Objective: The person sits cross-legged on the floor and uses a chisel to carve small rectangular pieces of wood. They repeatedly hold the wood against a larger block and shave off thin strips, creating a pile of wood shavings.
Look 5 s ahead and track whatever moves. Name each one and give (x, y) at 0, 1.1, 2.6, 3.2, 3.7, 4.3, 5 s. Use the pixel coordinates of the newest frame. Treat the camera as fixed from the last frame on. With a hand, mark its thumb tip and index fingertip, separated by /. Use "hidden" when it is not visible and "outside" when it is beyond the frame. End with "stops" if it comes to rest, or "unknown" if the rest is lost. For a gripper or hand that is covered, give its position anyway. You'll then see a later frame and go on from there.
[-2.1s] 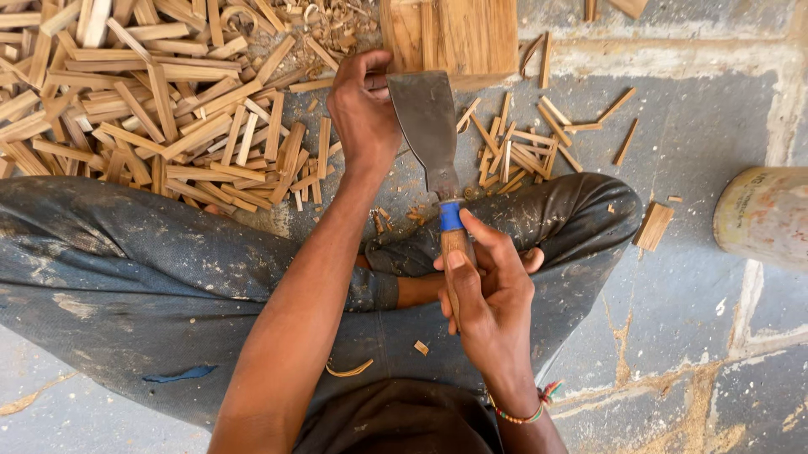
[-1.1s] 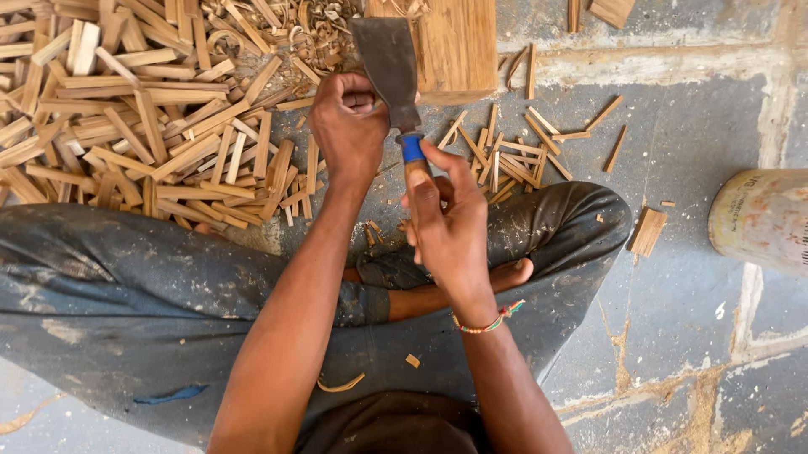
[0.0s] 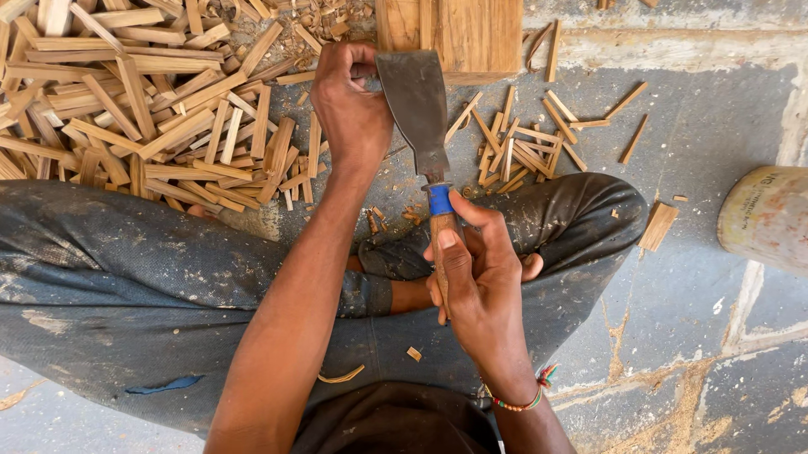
wide chisel with wooden handle and blue band: (436, 184) (449, 202) (525, 202) (521, 199) (494, 205) (434, 203) (408, 108)
thin wooden stick: (428, 25) (428, 24) (408, 42) (401, 45) (401, 44) (401, 45) (405, 36)
left hand: (405, 70)/(378, 63) (399, 72)/(375, 59) (401, 82)/(399, 80) (398, 76)/(400, 81) (404, 75)/(377, 39) (392, 73)/(375, 42) (387, 70)/(377, 51)
right hand: (447, 234)/(449, 200) (462, 257)/(464, 219) (530, 255)/(531, 225) (526, 250)/(528, 222) (502, 266)/(509, 227) (445, 258)/(451, 213) (412, 167)/(419, 139)

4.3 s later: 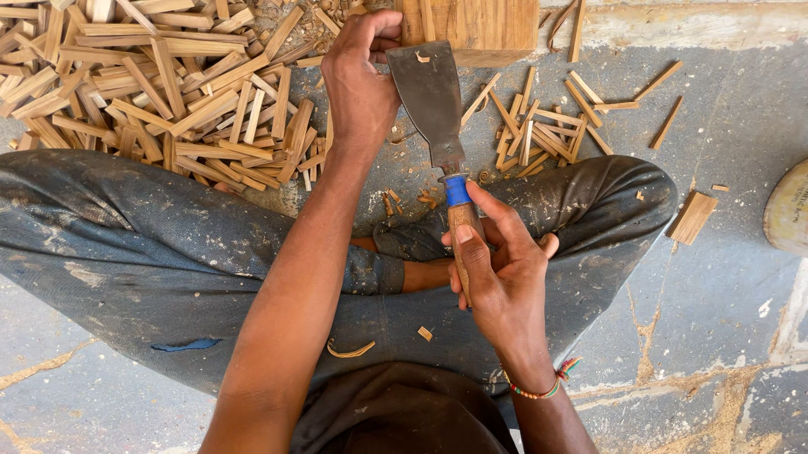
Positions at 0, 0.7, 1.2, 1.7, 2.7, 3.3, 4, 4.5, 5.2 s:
wide chisel with wooden handle and blue band: (453, 174) (430, 78) (531, 135) (459, 167) (494, 160) (440, 119) (641, 210) (610, 302) (608, 296)
thin wooden stick: (428, 19) (432, 11) (435, 5) (434, 8) (432, 6) outside outside (442, 15) (533, 77)
left hand: (418, 48)/(402, 16) (413, 46)/(404, 26) (429, 46)/(404, 27) (418, 52)/(402, 20) (424, 48)/(401, 29) (409, 48)/(402, 19) (400, 21)/(402, 1) (394, 20)/(403, 21) (482, 94)/(489, 72)
right hand: (462, 229)/(470, 186) (432, 137)/(441, 110) (531, 205)/(550, 154) (469, 221)/(474, 183) (505, 224)/(510, 177) (454, 168)/(453, 142) (607, 265)/(604, 246) (574, 313)/(575, 328) (575, 306)/(575, 320)

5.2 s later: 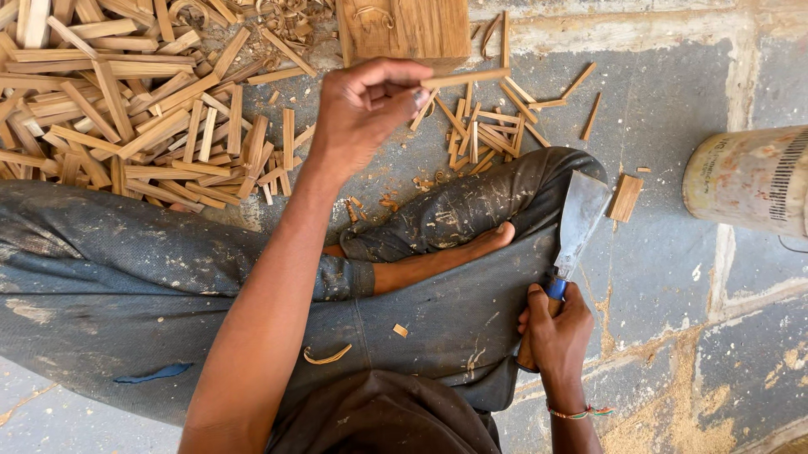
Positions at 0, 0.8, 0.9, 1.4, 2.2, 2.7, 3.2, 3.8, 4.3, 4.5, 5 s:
thin wooden stick: (465, 78) (463, 161) stops
pale rectangular wooden stick: hidden hidden hidden hidden hidden hidden outside outside (349, 68) (349, 75) (414, 36)
left hand: (422, 96)/(425, 76) (447, 166)/(457, 136) (430, 150)/(431, 129) (329, 41)/(339, 33) (439, 24)/(461, 4) outside outside outside (354, 88)/(369, 54) (352, 90)/(360, 50) (406, 58)/(399, 52)

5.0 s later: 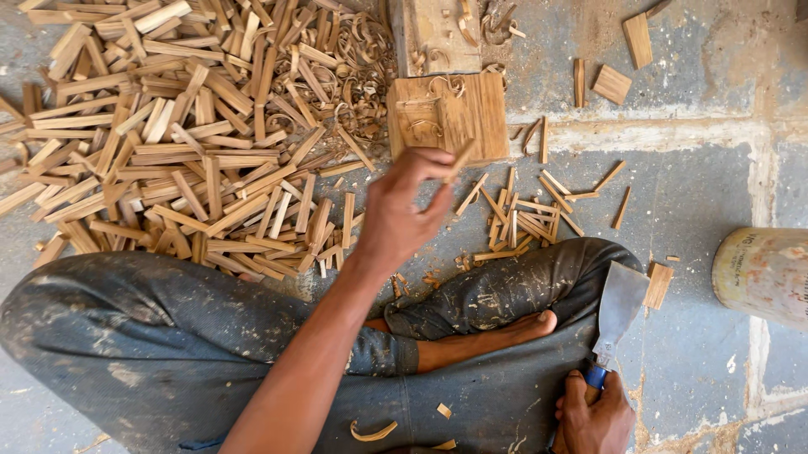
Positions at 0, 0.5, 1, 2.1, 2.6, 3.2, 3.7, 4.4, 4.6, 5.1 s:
wide chisel with wooden handle and blue band: (601, 359) (590, 355) (588, 353) (580, 348) (581, 347) (575, 340) (605, 300) (521, 191) stops
pale rectangular wooden stick: (460, 161) (343, 103) (465, 119) (338, 121) (412, 163) (431, 158) (335, 149) (342, 144) stops
left hand: (451, 177)/(447, 174) (339, 128)/(346, 130) (456, 138)/(451, 132) (333, 161)/(330, 160) (388, 176)/(378, 171) (396, 165)/(392, 162) (351, 171)/(345, 176) (363, 166)/(364, 172) stops
right hand: (573, 372)/(580, 389) (565, 369)/(570, 383) (563, 364)/(566, 375) (556, 362)/(558, 372) (557, 361)/(563, 374) (553, 353)/(558, 366) (585, 321)/(578, 313) (515, 225)/(514, 197) (507, 222)/(505, 194) (513, 218)/(515, 185)

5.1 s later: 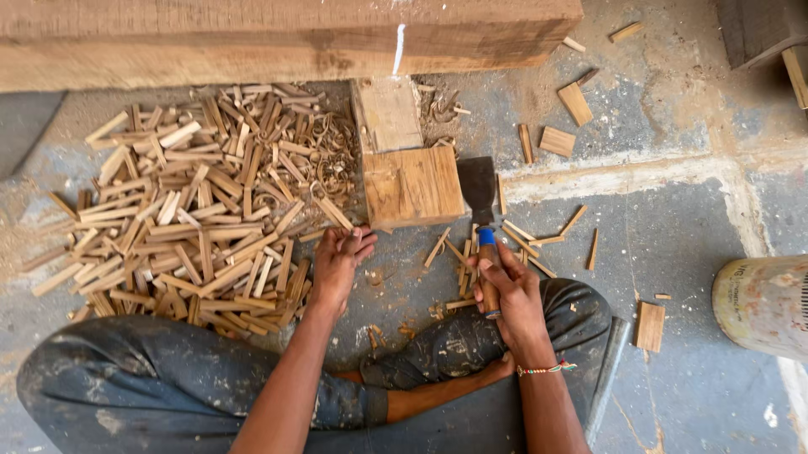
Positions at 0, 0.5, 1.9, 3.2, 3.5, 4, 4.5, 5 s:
wide chisel with wooden handle and blue band: (486, 235) (443, 315) (500, 374) (487, 355) (486, 358) (455, 337) (406, 308) (405, 306)
pale rectangular wooden stick: (337, 214) (338, 214) (376, 220) hidden (378, 207) (391, 208) stops
left hand: (356, 230)/(357, 235) (357, 228)/(359, 235) (383, 245)/(382, 236) (380, 194)/(374, 201) (370, 200)/(356, 199) (394, 222)/(374, 206) (383, 221)/(371, 207) (388, 226)/(372, 212)
right hand: (482, 261)/(488, 233) (443, 348)/(445, 314) (486, 417)/(486, 392) (474, 399)/(472, 373) (475, 400)/(471, 374) (454, 394)/(464, 345) (415, 355)/(422, 313) (414, 345)/(420, 311)

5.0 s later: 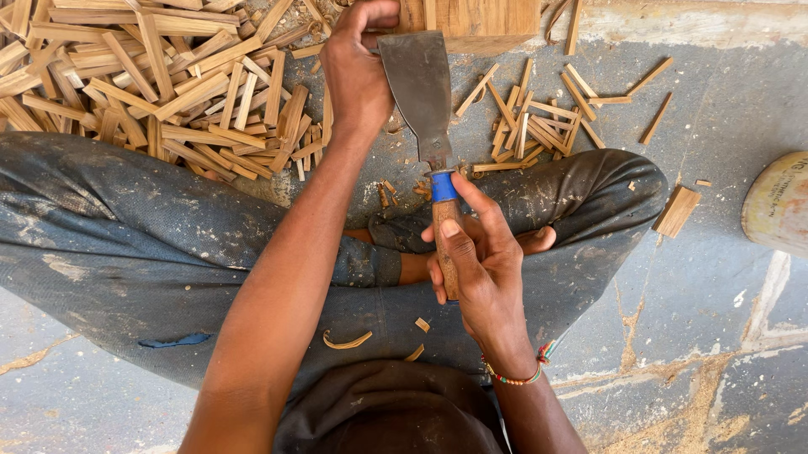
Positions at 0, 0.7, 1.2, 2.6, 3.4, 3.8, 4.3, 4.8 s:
wide chisel with wooden handle and blue band: (439, 169) (427, 157) (428, 154) (542, 134) (499, 180) (495, 187) (431, 180) (430, 183)
pale rectangular wooden stick: (431, 14) (428, 6) outside outside outside outside stops
left hand: (413, 41)/(394, 10) (402, 47)/(395, 21) (399, 32)/(393, 34) (425, 36)/(402, 36) (422, 37)/(405, 40) (429, 42)/(414, 38) (402, 39)/(388, 14) (403, 41)/(387, 13)
right hand: (447, 222)/(454, 177) (430, 206)/(440, 173) (434, 215)/(445, 164) (541, 194)/(557, 143) (494, 232)/(511, 190) (495, 238)/(507, 195) (437, 240)/(448, 189) (442, 236)/(446, 188)

